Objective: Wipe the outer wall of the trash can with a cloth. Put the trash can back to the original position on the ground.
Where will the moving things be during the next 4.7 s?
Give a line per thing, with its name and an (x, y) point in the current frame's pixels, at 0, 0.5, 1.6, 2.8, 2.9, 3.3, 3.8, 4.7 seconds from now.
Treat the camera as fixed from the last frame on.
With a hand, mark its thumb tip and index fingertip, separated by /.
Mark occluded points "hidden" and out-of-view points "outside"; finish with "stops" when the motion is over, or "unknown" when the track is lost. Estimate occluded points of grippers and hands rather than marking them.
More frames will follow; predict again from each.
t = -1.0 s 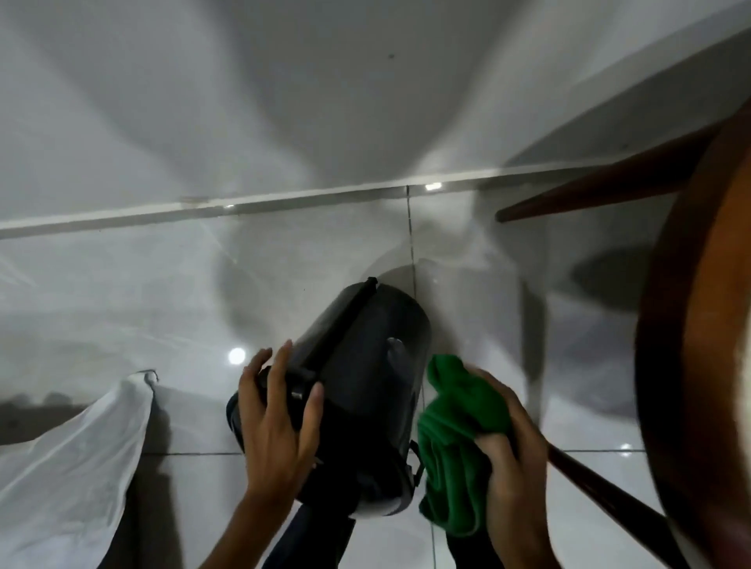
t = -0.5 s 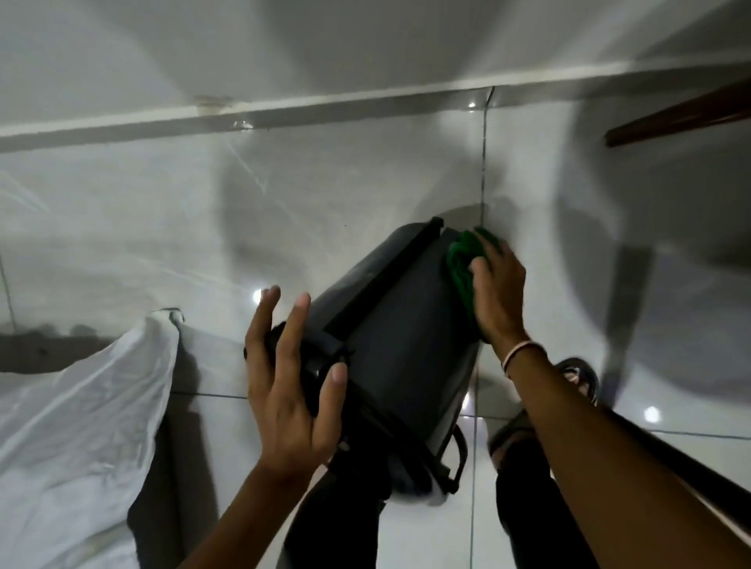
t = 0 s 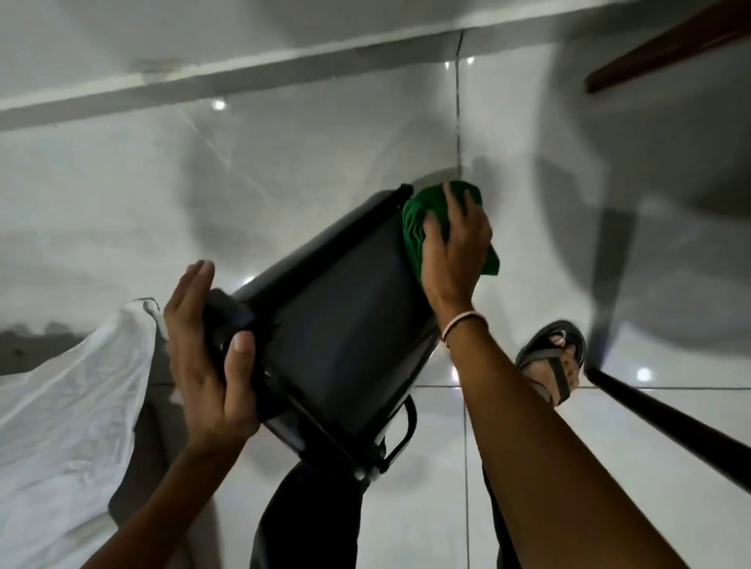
black trash can: (334, 328) (335, 306) (375, 404) (378, 433) (377, 430) (374, 428) (377, 424) (400, 309)
green cloth: (440, 225) (465, 251) (420, 360) (393, 383) (447, 342) (362, 401) (366, 376) (701, 131)
left hand: (234, 324)/(209, 266) (204, 267)/(216, 251) (329, 369)/(287, 305) (322, 424)/(290, 350) (329, 426)/(294, 352) (312, 424)/(278, 351) (315, 423)/(311, 357) (441, 115)/(371, 162)
right hand: (428, 214)/(442, 187) (462, 245)/(473, 228) (403, 379)/(389, 356) (376, 412)/(377, 360) (436, 345)/(442, 325) (343, 452)/(334, 397) (335, 403)/(338, 353) outside

